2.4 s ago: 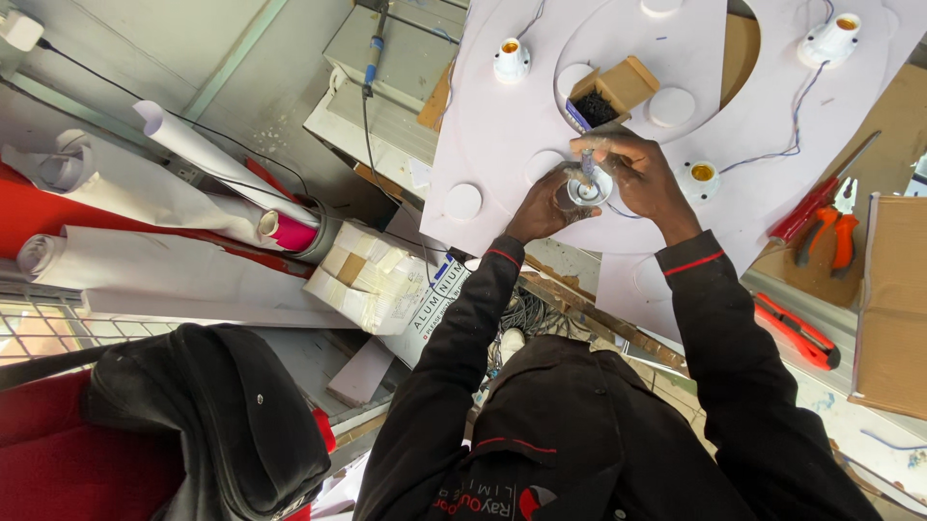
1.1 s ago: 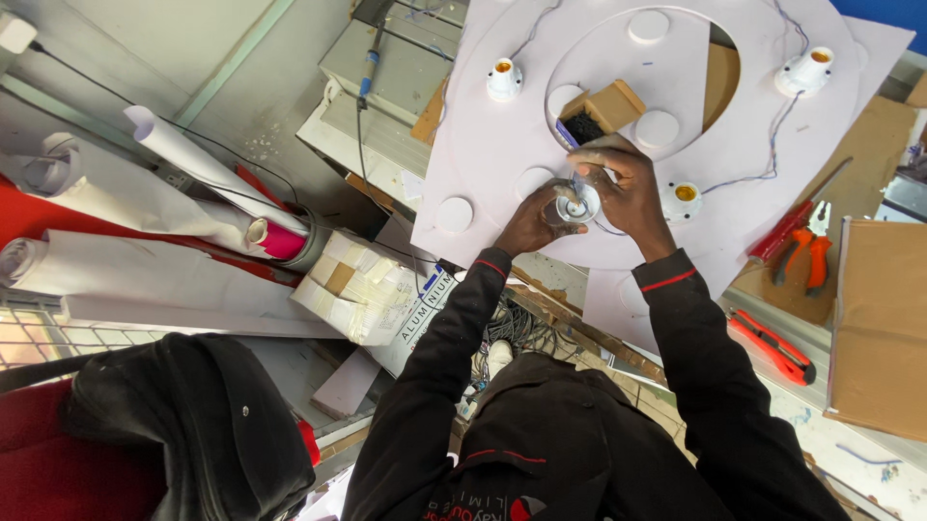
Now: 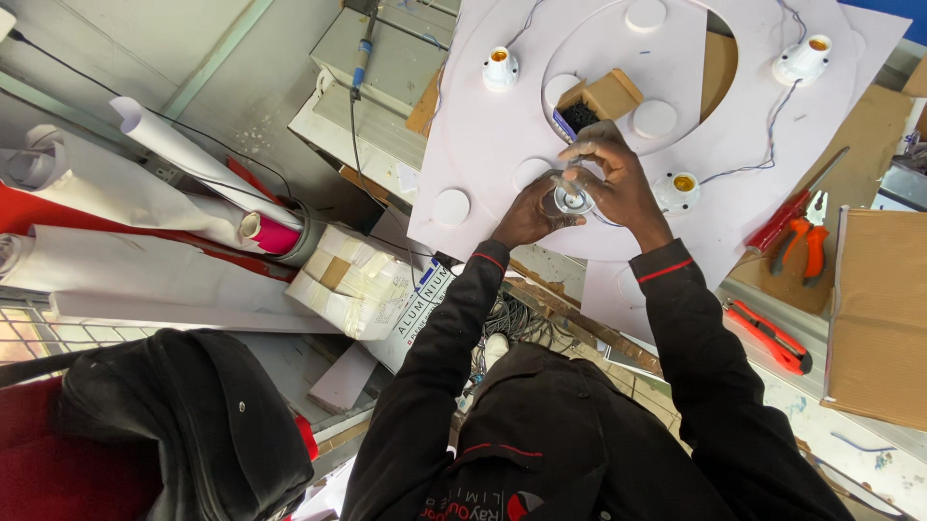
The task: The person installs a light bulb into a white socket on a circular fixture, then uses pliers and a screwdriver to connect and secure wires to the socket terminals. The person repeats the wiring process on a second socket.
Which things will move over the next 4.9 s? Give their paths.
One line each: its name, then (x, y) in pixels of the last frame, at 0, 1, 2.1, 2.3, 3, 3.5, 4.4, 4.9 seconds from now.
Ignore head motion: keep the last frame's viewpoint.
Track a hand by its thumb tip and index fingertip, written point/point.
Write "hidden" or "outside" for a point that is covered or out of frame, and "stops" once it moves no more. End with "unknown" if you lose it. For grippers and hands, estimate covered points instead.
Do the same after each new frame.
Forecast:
small clear-handled screwdriver: (571, 177) (570, 176) (577, 156) (585, 149) (596, 195) (642, 183) (724, 162) (744, 160)
twisted blue and white wire: (605, 221) (605, 221) (605, 221) (605, 221) (586, 162) (573, 159) (632, 216) (656, 213)
left hand: (590, 224)/(577, 185) (588, 222)/(576, 192) (574, 212)/(576, 188) (575, 208)/(576, 184) (580, 219)/(569, 188) (567, 214)/(557, 186) (580, 213)/(565, 165) (586, 200)/(566, 157)
right hand: (561, 174)/(562, 158) (573, 163)/(561, 155) (573, 142)/(563, 130) (593, 126)/(576, 107) (583, 195)/(574, 192) (570, 206)/(569, 198) (723, 162)/(714, 160) (735, 168)/(731, 139)

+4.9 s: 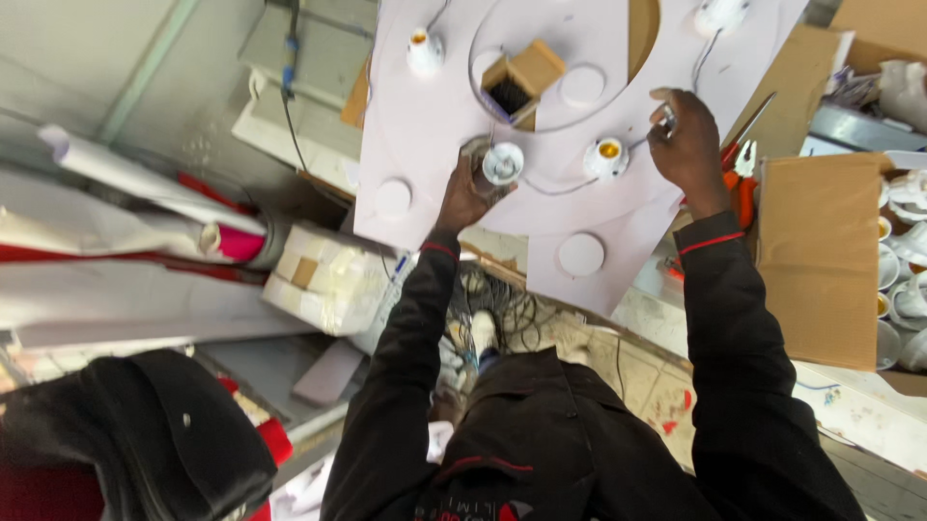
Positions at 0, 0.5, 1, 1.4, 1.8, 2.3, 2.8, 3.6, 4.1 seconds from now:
small clear-handled screwdriver: (665, 122) (534, 166) (523, 157) (524, 164) (506, 166) (508, 158) (505, 162) (505, 156) (509, 152)
twisted blue and white wire: (555, 191) (492, 137) (499, 141) (499, 138) (480, 157) stops
left hand: (516, 179)/(490, 139) (519, 190)/(486, 140) (505, 183)/(478, 127) (492, 166)/(482, 134) (484, 144)/(474, 115) (474, 139)/(460, 109) (447, 128)/(451, 108) (465, 143)/(472, 143) (468, 138)/(474, 147)
right hand: (657, 131)/(650, 101) (520, 168)/(515, 160) (510, 157)/(510, 156) (509, 158)/(505, 150) (485, 163)/(481, 155) (492, 149)/(489, 143) (490, 154)/(490, 152) (488, 143)/(490, 150) (488, 141)/(492, 143)

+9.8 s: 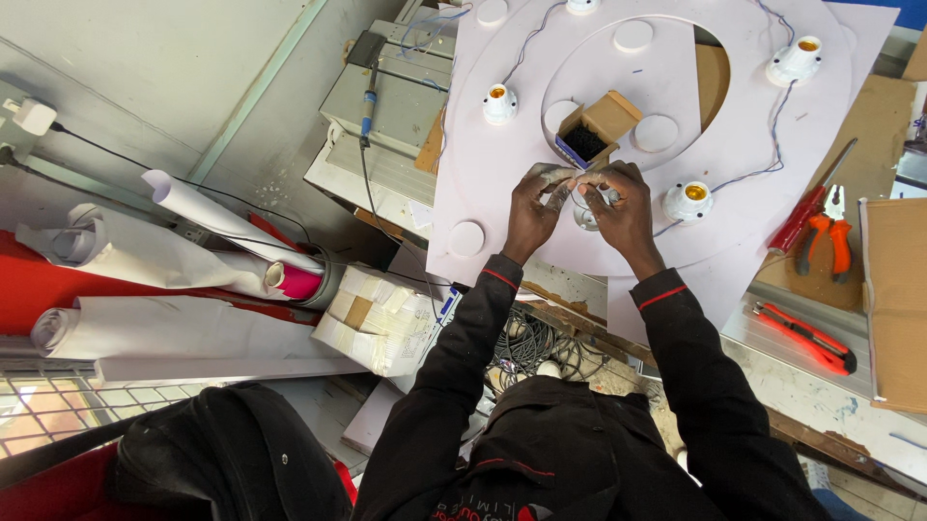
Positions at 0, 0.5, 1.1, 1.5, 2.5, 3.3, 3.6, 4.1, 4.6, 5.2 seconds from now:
small clear-handled screwdriver: (608, 195) (604, 193) (601, 193) (603, 191) (602, 197) (603, 195) (620, 187) (642, 190) (621, 196) (624, 200)
twisted blue and white wire: (575, 188) (571, 189) (570, 191) (571, 190) (574, 194) (570, 191) (580, 177) (617, 210) (596, 190) (597, 189)
left hand: (575, 179)/(576, 171) (568, 182)/(569, 174) (567, 186)/(569, 177) (567, 184)/(566, 176) (569, 182)/(570, 184) (558, 188)/(556, 187) (578, 200)/(570, 172) (604, 223)/(586, 175) (610, 217)/(589, 169) (604, 213)/(593, 172)
right hand: (581, 183)/(579, 176) (579, 177)/(574, 176) (572, 182)/(571, 176) (569, 179)/(570, 176) (575, 179)/(575, 181) (574, 189)/(571, 178) (588, 178)/(589, 169) (606, 185)/(607, 177) (600, 193)/(600, 186) (607, 189)/(604, 186)

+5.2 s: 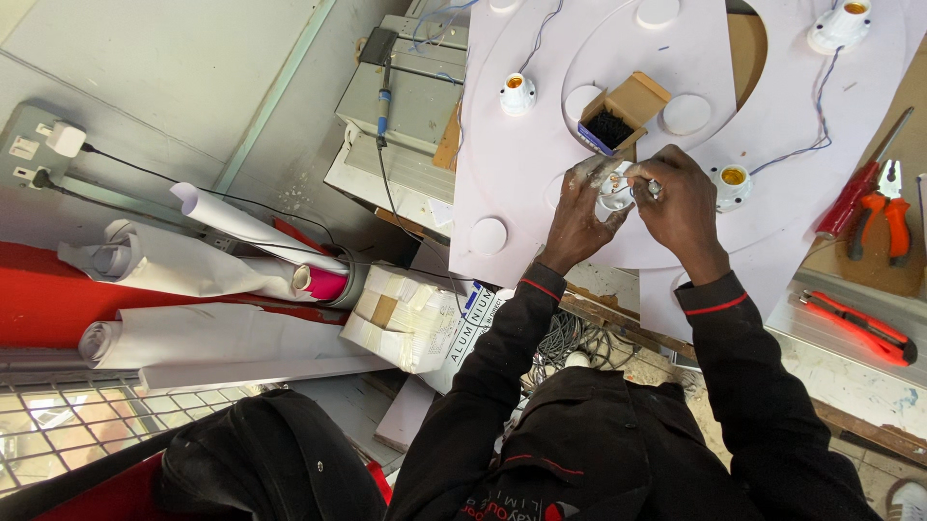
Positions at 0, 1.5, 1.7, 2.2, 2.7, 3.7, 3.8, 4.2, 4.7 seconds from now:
small clear-handled screwdriver: (652, 190) (647, 190) (639, 196) (634, 198) (648, 179) (630, 204) (635, 205) (629, 204) (647, 201)
twisted blue and white wire: (623, 179) (625, 182) (623, 188) (616, 192) (627, 183) (616, 196) (617, 195) (614, 198) (622, 206)
left hand: (630, 204)/(617, 162) (630, 206)/(620, 169) (628, 215)/(619, 179) (626, 222)/(613, 187) (626, 218)/(610, 189) (608, 207)/(607, 196) (607, 205)/(608, 198) (606, 204)/(602, 200) (599, 202)/(597, 199)
right hand: (634, 179)/(630, 176) (634, 181)/(628, 181) (631, 192)/(625, 190) (627, 195)/(626, 195) (635, 187)/(625, 172) (629, 205)/(631, 204) (630, 206)/(630, 206) (627, 202)/(627, 192) (631, 196)/(634, 189)

